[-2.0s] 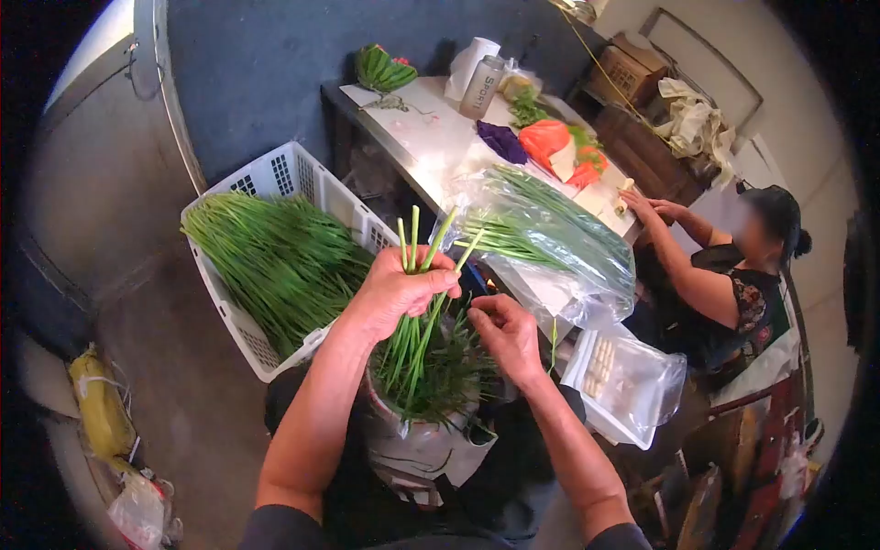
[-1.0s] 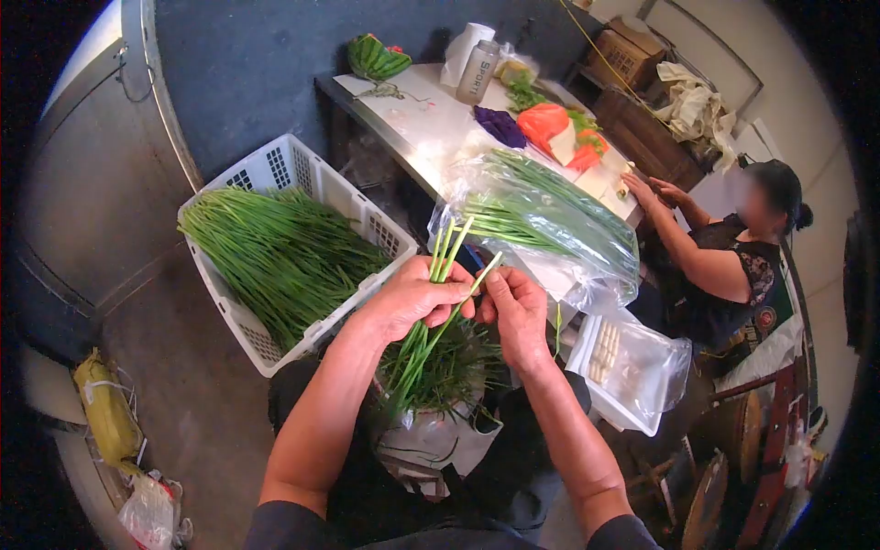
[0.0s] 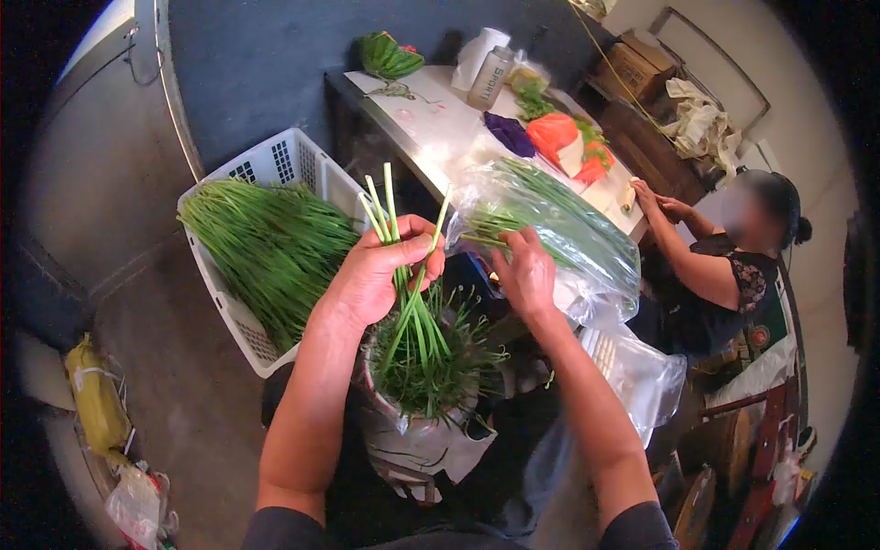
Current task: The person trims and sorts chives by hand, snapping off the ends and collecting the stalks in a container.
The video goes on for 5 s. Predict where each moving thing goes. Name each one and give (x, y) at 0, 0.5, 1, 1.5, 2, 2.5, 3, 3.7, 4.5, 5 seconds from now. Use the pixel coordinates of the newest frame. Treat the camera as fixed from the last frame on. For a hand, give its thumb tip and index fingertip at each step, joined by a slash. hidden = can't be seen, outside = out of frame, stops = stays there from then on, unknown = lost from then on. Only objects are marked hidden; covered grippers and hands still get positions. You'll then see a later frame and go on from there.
bunch of green chives: (410, 300) (408, 299) (417, 307) (408, 307) (400, 308) (418, 311) (457, 332) (459, 335) stops
single chive stalk: hidden (528, 254) (463, 282) (429, 283) (416, 288) (438, 296) (480, 326) stops
left hand: (428, 236)/(435, 239) (428, 235)/(432, 233) (461, 267)/(455, 259) (444, 271)/(434, 262) (425, 258)/(426, 252) (451, 268)/(450, 268) (491, 312)/(484, 310) (492, 313)/(492, 315) stops
right hand: (498, 250)/(505, 243) (498, 248)/(501, 244) (468, 260)/(473, 254) (481, 264)/(491, 258) (510, 294)/(510, 296) (460, 305)/(456, 307) (515, 294)/(509, 293) (515, 294)/(502, 300) stops

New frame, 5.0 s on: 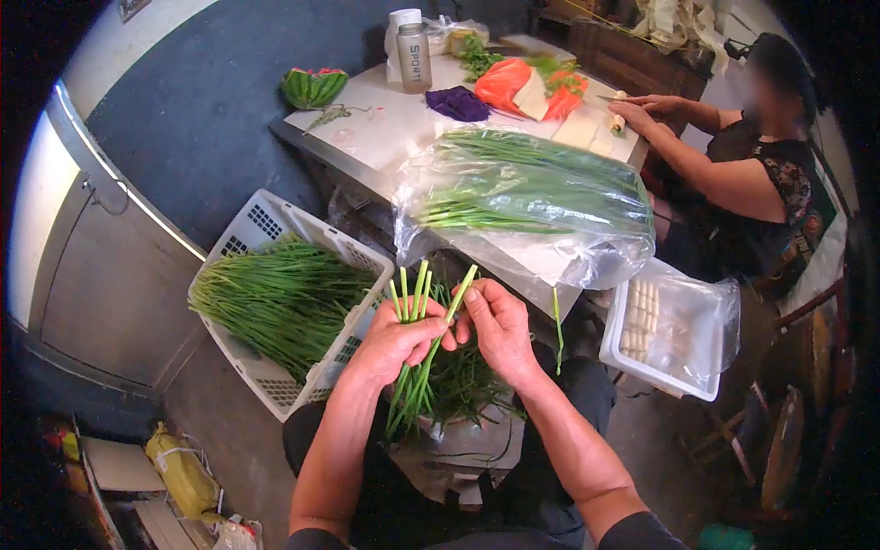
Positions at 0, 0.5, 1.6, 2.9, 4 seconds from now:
bunch of green chives: (414, 357) (411, 359) (349, 332) (360, 326) (359, 342)
single chive stalk: hidden hidden hidden (413, 279) (398, 325)
left hand: (443, 320)/(448, 324) (444, 325)/(450, 332) (342, 265)/(335, 293) (381, 281)/(387, 268) (386, 295)/(390, 292)
right hand: (469, 291)/(456, 298) (471, 290)/(467, 299) (434, 328)/(450, 331) (397, 266)/(393, 251) (404, 274)/(395, 279)

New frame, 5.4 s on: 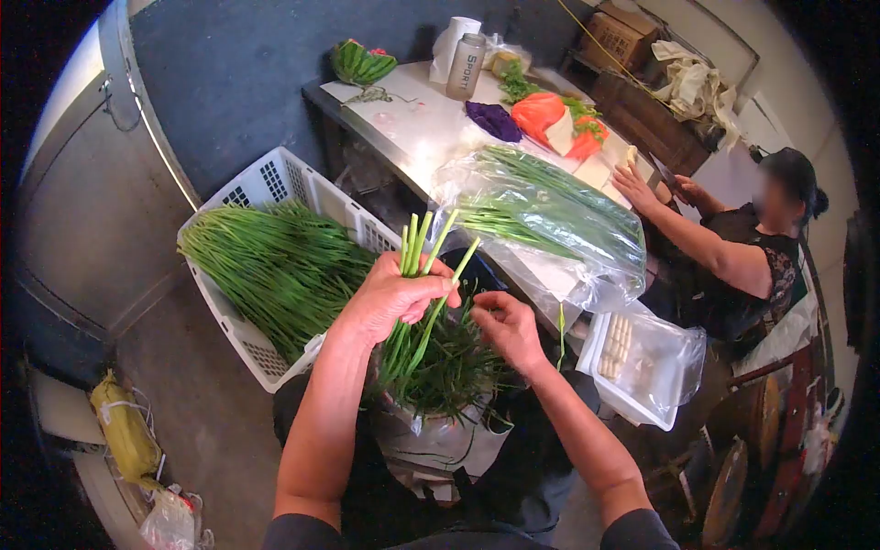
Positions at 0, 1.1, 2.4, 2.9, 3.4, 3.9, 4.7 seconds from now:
bunch of green chives: (408, 319) (415, 329) (384, 294) (387, 299) (401, 310) (395, 318) (408, 333)
single chive stalk: hidden hidden hidden hidden (462, 265) (438, 307) (433, 318)
left hand: (450, 284)/(449, 282) (465, 299)/(467, 303) (411, 241)/(411, 250) (414, 242)/(412, 250) (440, 271)/(441, 255) (434, 278)/(434, 275) (457, 287)/(450, 294)
right hand: (474, 312)/(477, 303) (487, 278)/(478, 289) (488, 231)/(494, 229) (482, 231)/(488, 227) (457, 260)/(464, 249) (468, 226)/(461, 244) (461, 254)/(464, 280)

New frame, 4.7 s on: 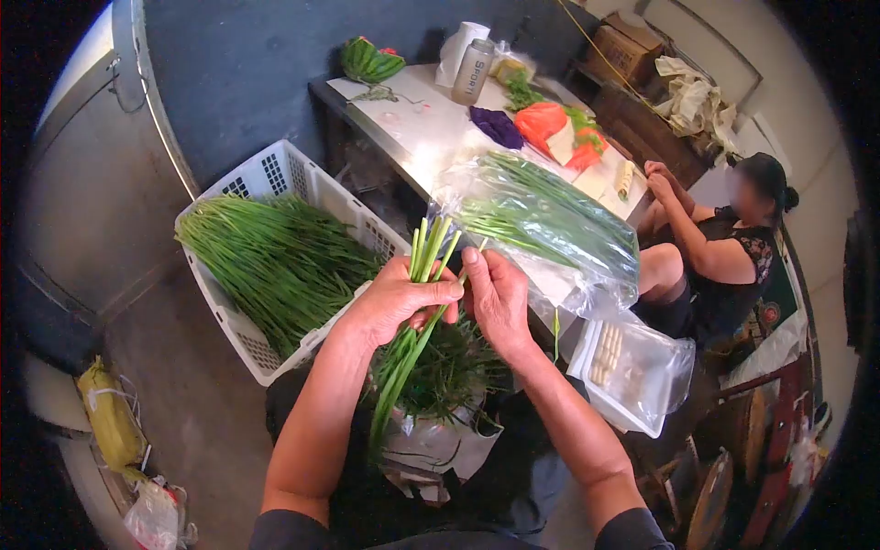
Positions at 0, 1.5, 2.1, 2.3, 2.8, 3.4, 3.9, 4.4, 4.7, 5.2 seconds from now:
bunch of green chives: (410, 330) (402, 303) (391, 298) (391, 299) (389, 302) (390, 304) (391, 305) (405, 321) stops
single chive stalk: (435, 316) (422, 290) hidden hidden hidden hidden hidden hidden hidden hidden
single chive stalk: hidden hidden hidden hidden hidden hidden (518, 255) (470, 298) (466, 301) (453, 310)
left hand: (461, 287)/(453, 293) (440, 258)/(440, 266) (411, 233)/(413, 242) (413, 236)/(414, 244) (417, 240)/(413, 242) unknown
right hand: (465, 254)/(465, 281) (493, 245)/(497, 246) (481, 241)/(484, 235) (482, 240)/(483, 232) (489, 245)/(492, 238) (488, 240)/(489, 236) (494, 255)/(496, 247) (462, 266)/(458, 264) (473, 249)/(461, 259) (459, 278)/(452, 279)

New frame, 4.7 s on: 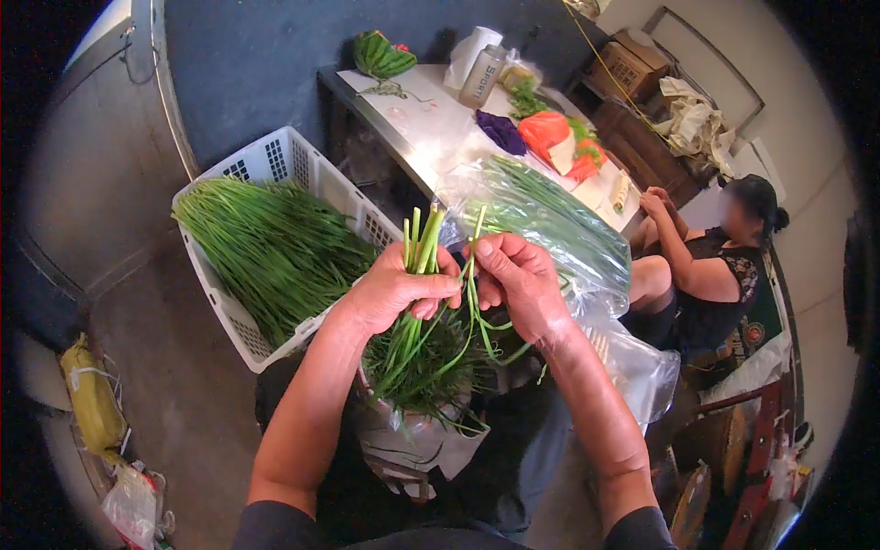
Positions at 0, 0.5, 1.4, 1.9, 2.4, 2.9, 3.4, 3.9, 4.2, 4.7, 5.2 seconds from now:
bunch of green chives: (410, 313) (410, 312) (406, 308) (400, 309) (407, 310) (412, 317) (411, 321) (417, 320) (410, 301) (406, 288) (399, 291)
single chive stalk: (472, 296) (459, 305) (451, 290) (434, 292) (440, 296) (450, 310) (451, 323) (449, 311) (429, 286) (423, 271) hidden
single chive stalk: hidden hidden hidden hidden hidden (530, 252) (530, 252) (530, 252) (530, 252) (522, 254) (519, 268)
left hand: (457, 283)/(451, 280) (456, 283)/(452, 274) (452, 281)/(441, 275) (450, 291)/(438, 280) (451, 287)/(441, 276) (465, 294)/(457, 288) (465, 300)/(459, 295) (460, 296)/(463, 298) (441, 252)/(449, 265) (428, 235)/(440, 252) (422, 232)/(423, 245)
right hand: (483, 246)/(469, 255) (468, 273)/(459, 274) (459, 266)/(465, 273) (500, 253)/(494, 266) (494, 290)/(493, 293) (486, 274)/(475, 276) (483, 272)/(472, 283) (484, 285)/(484, 283) (465, 324)/(474, 328) (494, 253)/(497, 244) (482, 273)/(484, 261)

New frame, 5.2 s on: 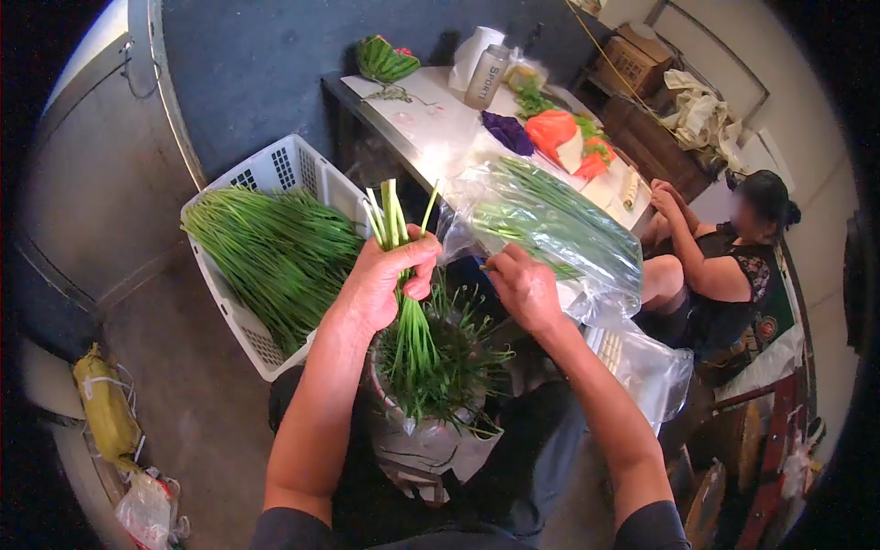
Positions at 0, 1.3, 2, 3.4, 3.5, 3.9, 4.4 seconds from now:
bunch of green chives: (408, 300) (420, 303) (390, 284) (421, 323) (423, 321) (437, 322) (453, 329)
single chive stalk: (529, 272) (461, 287) (409, 265) (470, 309) (474, 308) (493, 308) (507, 319)
left hand: (430, 240)/(431, 253) (448, 255)/(448, 251) (376, 220)/(387, 217) (459, 288)/(457, 290) (463, 289)/(461, 293) (478, 291)/(474, 295) (490, 303)/(484, 307)
right hand: (493, 277)/(494, 266) (452, 298)/(459, 289) (473, 273)/(475, 274) (486, 320)/(491, 317) (482, 324)/(485, 320) (491, 276)/(480, 283) (501, 288)/(492, 300)

